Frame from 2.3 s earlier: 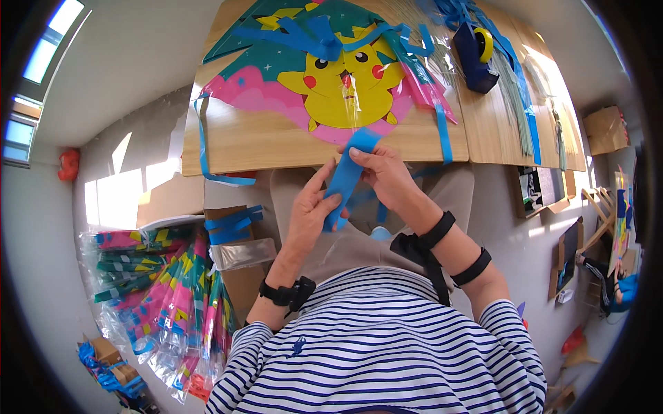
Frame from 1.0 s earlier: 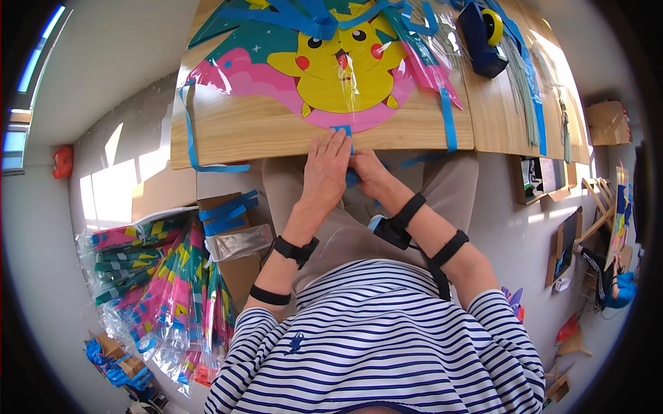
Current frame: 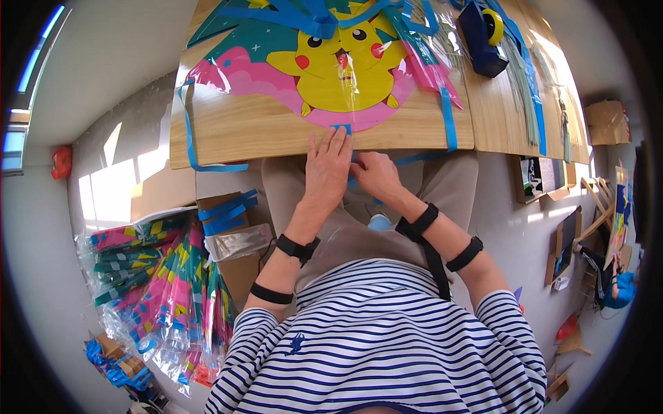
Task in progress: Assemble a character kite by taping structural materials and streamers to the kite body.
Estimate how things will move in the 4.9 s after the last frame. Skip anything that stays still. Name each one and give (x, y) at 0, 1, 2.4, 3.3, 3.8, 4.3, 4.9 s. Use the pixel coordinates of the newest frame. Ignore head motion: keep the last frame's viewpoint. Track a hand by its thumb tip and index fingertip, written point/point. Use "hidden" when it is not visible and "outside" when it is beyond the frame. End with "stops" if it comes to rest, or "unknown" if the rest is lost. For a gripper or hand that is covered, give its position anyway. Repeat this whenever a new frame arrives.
blue plastic streamer: (350, 155) (349, 156) (352, 148) (337, 136) (331, 141) (331, 139) (334, 136)
blue plastic streamer: (314, 21) (314, 21) (319, 26) (542, 61) (532, 53) (525, 68) (525, 68)
left hand: (338, 161)/(348, 136) (336, 159)/(347, 136) (347, 169)/(349, 142) (330, 169)/(339, 142) (325, 179)/(335, 148) (326, 175)/(336, 145) (328, 172)/(339, 143)
right hand: (351, 163)/(354, 164) (359, 147)/(351, 120) (342, 35)/(338, 26) (553, 39)/(551, 35) (530, 45)/(530, 50) (501, 54)/(502, 60) (499, 54)/(499, 56)

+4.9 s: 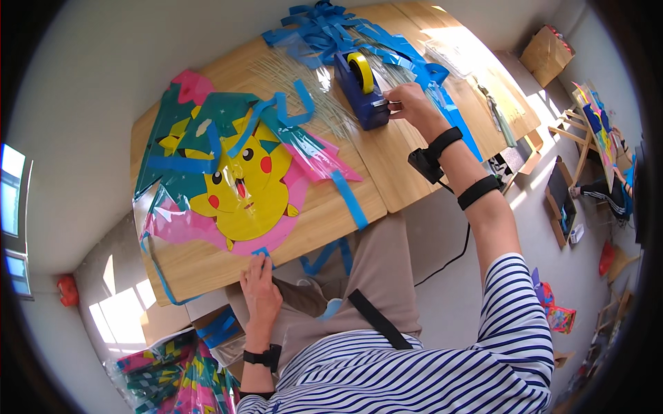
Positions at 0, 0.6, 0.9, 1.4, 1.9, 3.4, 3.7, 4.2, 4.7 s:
piece of clear tape: hidden (383, 115) (380, 123) (381, 129) (286, 191) (259, 244) stops
left hand: (270, 285)/(267, 259) (268, 284)/(266, 260) (268, 284)/(267, 260) (271, 284)/(267, 258) (274, 278)/(268, 257) (280, 276)/(272, 255) stops
right hand: (382, 93)/(384, 95) (386, 113)/(385, 119) (390, 116)/(386, 124) (382, 123)/(384, 124) (290, 185)/(294, 183) (263, 240)/(263, 236) (263, 240)/(263, 236) (262, 240)/(262, 236) (254, 225)/(252, 218)

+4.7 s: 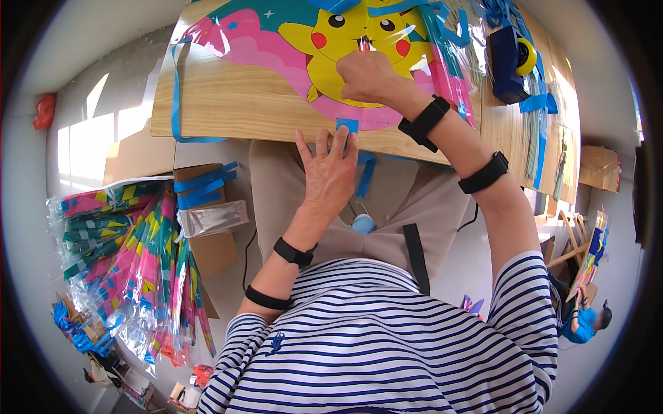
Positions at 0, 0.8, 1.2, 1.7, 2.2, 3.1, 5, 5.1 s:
piece of clear tape: hidden hidden hidden hidden (511, 88) (505, 97) (346, 116) (346, 116)
left hand: (345, 161)/(350, 137) (336, 163)/(349, 137) (331, 161)/(345, 136) (325, 164)/(341, 137) (325, 164)/(340, 136) (324, 165)/(340, 136) (343, 166)/(354, 141) (343, 167)/(354, 141)
right hand: (346, 93)/(349, 85) (342, 110)/(350, 105) (516, 87)/(516, 93) (515, 75)/(515, 80) (516, 89)/(514, 91) (505, 96)/(504, 99) (352, 110)/(351, 109) (352, 110)/(351, 110)

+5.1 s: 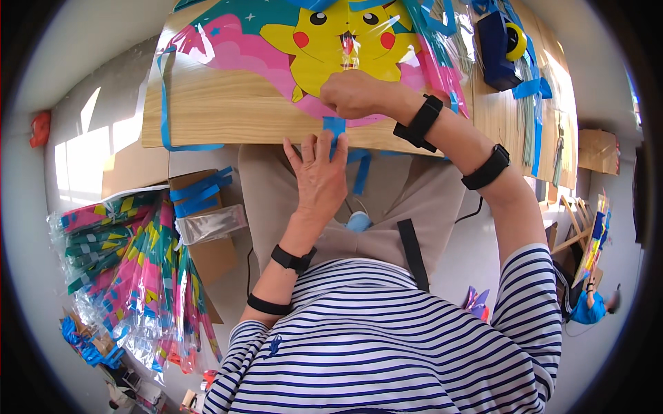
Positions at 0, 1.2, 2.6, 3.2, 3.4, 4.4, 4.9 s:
blue plastic streamer: (335, 131) (333, 130) (342, 147) stops
blue plastic streamer: outside outside outside (350, 130) (374, 206) (405, 221) (393, 206)
right hand: (340, 108)/(338, 107) (342, 101)/(344, 97) (318, 29)/(327, 21) (352, 177)/(353, 147) (365, 242)/(357, 211) (384, 184)/(380, 175) (381, 193)/(383, 183)

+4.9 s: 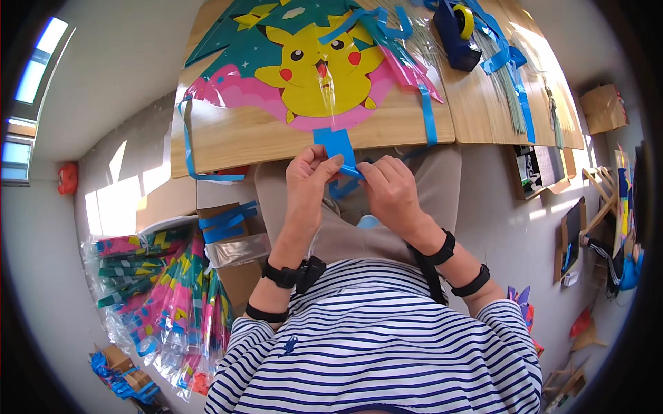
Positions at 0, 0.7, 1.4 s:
blue plastic streamer: (345, 160) (337, 162) (327, 162)
left hand: (341, 159)/(337, 151) (344, 157)/(335, 148) (325, 149)/(322, 138)
right hand: (366, 180)/(362, 167) (353, 171)/(363, 172) (341, 166)/(343, 163)

